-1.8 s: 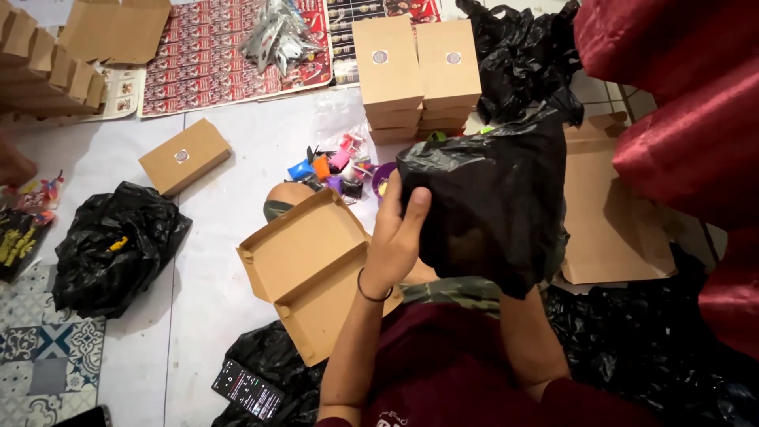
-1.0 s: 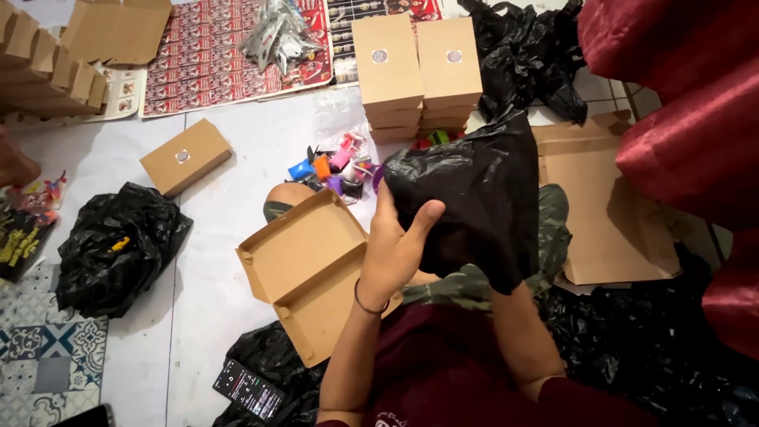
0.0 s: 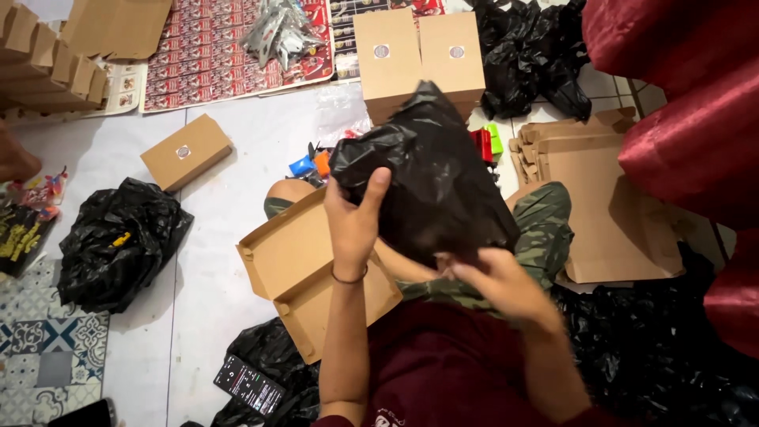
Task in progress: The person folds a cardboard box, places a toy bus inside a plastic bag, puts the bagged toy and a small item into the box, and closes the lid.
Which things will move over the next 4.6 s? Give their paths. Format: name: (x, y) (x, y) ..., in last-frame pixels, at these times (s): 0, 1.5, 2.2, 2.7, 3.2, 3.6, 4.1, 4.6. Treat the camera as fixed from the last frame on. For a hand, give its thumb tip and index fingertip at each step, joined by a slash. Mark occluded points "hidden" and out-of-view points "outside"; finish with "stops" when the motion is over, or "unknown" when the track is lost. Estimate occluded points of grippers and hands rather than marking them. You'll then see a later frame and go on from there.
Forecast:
black plastic bag with toy inside: (429, 180) (433, 214) (427, 219) (426, 223) (429, 219) (434, 221) (444, 233) (446, 240)
left hand: (390, 170)/(371, 163) (384, 200)/(405, 189) (377, 180)/(416, 175) (381, 182)/(418, 187) (428, 205)/(415, 183) (414, 195)/(420, 180) (407, 205)/(418, 191) (417, 210)/(417, 183)
right hand: (462, 278)/(445, 267) (444, 137)/(444, 154) (426, 147)/(441, 138) (428, 150)/(449, 147) (436, 149)/(458, 143) (451, 144)/(468, 132) (447, 155)/(448, 152) (437, 169)/(437, 165)

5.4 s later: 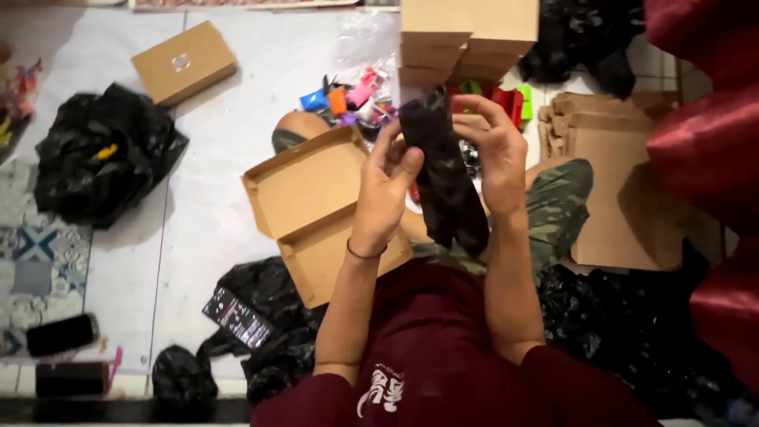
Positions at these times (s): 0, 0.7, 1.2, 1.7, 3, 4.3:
black plastic bag with toy inside: (441, 172) (227, 168) (181, 248) (191, 267) (166, 376) (139, 370)
left hand: (418, 150)/(410, 116) (194, 211)/(182, 184) (157, 285)/(155, 262) (177, 298)/(167, 280) (213, 347)/(198, 354) (221, 352)/(198, 354)
right hand: (507, 132)/(465, 94) (290, 203)/(259, 179) (183, 226)/(168, 226) (209, 225)/(175, 251) (140, 370)/(131, 370) (112, 364)/(117, 352)

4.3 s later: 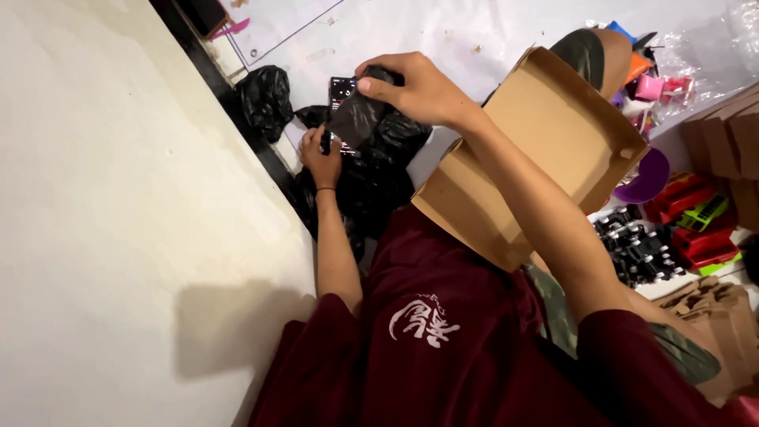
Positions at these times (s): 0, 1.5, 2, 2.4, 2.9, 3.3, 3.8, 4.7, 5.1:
black plastic bag with toy inside: (361, 111) (576, 110) (641, 157) (724, 180) (631, 197) (529, 229) (529, 237) (536, 243) (556, 237)
brown cardboard box with hinged lid: (530, 161) (530, 161) (530, 161) (530, 161) (530, 161) (530, 161) (530, 161) (543, 181) (566, 172)
left hand: (336, 143)/(325, 125) (359, 214)/(342, 209) (498, 109)/(501, 81) (709, 211)/(728, 159) (634, 210)/(642, 165) (528, 226)/(525, 212) (523, 229)/(513, 205) (513, 169)/(475, 159) (564, 164)/(531, 158)
right hand: (363, 85)/(361, 76) (616, 94)/(603, 73) (667, 151)/(683, 114) (739, 182)/outside (662, 205)/(693, 185) (537, 250)/(559, 221) (533, 249)/(549, 221) (575, 260)/(603, 247) (579, 255)/(611, 233)

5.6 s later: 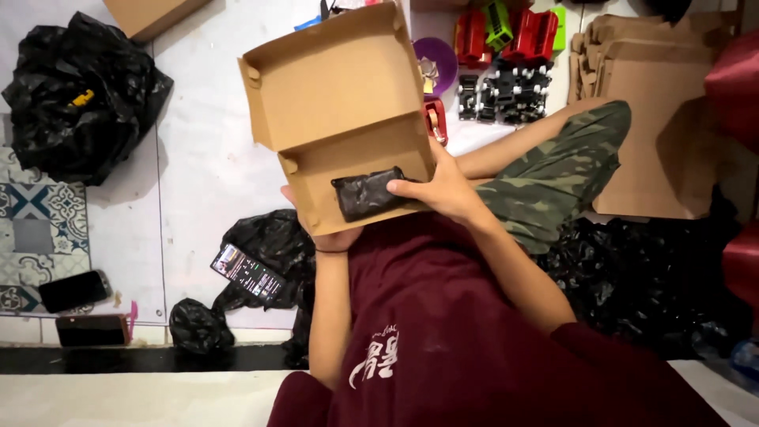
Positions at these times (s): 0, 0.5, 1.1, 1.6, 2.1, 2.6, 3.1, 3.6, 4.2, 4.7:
black plastic bag with toy inside: (369, 193) (373, 188) (369, 187) (371, 183) (374, 186) (386, 177) (420, 178) (431, 180) (480, 127) hidden
brown cardboard box with hinged lid: (346, 126) (338, 126) (325, 119) (333, 118) (346, 124) (362, 111) (410, 102) (442, 105) (517, 43) (537, 50)
small square sticker with round logo: hidden hidden (421, 61) (445, 99) (363, 140) (365, 146) (407, 136) (428, 125) (477, 69) hidden
left hand: (290, 184)/(328, 161) (303, 181)/(325, 154) (330, 186)/(323, 156) (349, 185)/(321, 157) (296, 178)/(329, 157) (305, 163)/(342, 147) (328, 154)/(366, 140) (341, 137)/(377, 127) (388, 74)/(450, 59) (403, 54)/(476, 44)
right hand: (387, 189)/(402, 136) (434, 73)/(435, 57) (430, 66)/(421, 57) (448, 95)/(439, 108) (373, 154)/(366, 148) (364, 136)/(368, 139) (406, 136)/(418, 136) (630, 52)/(615, 23) (638, 34)/outside (609, 71)/(624, 34)

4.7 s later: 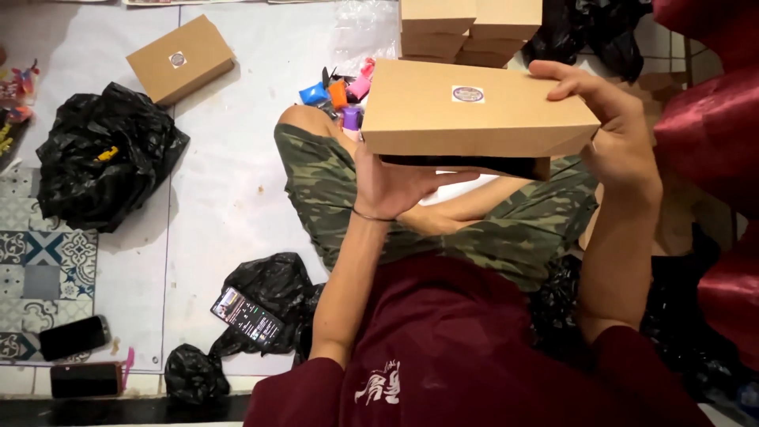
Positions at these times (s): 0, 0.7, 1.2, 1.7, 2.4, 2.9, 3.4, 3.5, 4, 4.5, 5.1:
brown cardboard box with hinged lid: (472, 116) (459, 122) (451, 110) (430, 103) (391, 142) (348, 184) (350, 176) (344, 173) (339, 165) stops
left hand: (381, 120)/(442, 111) (359, 125)/(421, 103) (347, 126)/(403, 100) (333, 127)/(378, 97) (328, 184)/(348, 139) (332, 218)/(295, 192) (345, 224)/(369, 192) (338, 215)/(359, 183) (338, 208)/(351, 168) stops
right hand: (548, 128)/(552, 101) (539, 121)/(529, 120) (543, 122)/(559, 81) (505, 133)/(512, 145) (483, 138)/(489, 127) (403, 170)/(406, 166) (424, 157)/(419, 157) (443, 153)/(434, 156) (427, 173)/(431, 174) (426, 173)/(431, 180) (429, 188)/(436, 189)

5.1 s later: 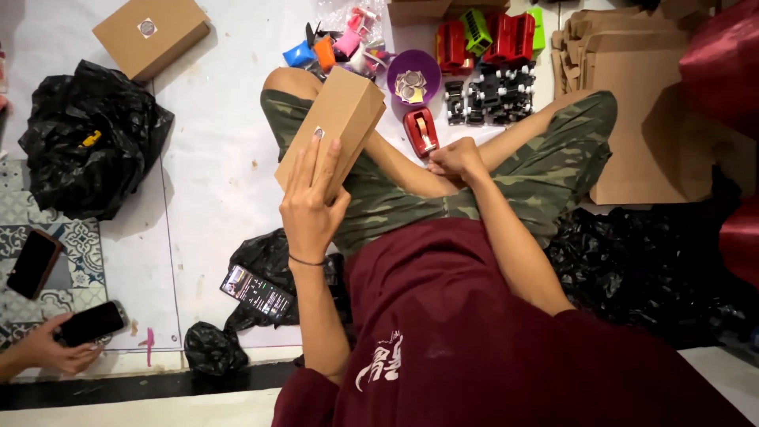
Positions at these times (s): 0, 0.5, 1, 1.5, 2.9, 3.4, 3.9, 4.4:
brown cardboard box with hinged lid: (332, 134) (323, 123) (332, 119) (353, 116) (373, 91) (394, 90) (403, 75) (479, 121)
left hand: (337, 184)/(340, 140) (318, 172)/(305, 124) (321, 167)/(319, 128) (348, 161)/(363, 121) (368, 153)/(392, 128) (371, 171)/(397, 155) (370, 134)/(398, 126) (459, 165)/(492, 159)
right hand: (432, 154)/(440, 155) (436, 156)/(435, 159) (441, 128)/(440, 122) (390, 156)/(394, 114) (387, 135)/(419, 141) (411, 152)/(406, 157) (542, 79)/(502, 60) (547, 115)/(534, 102)

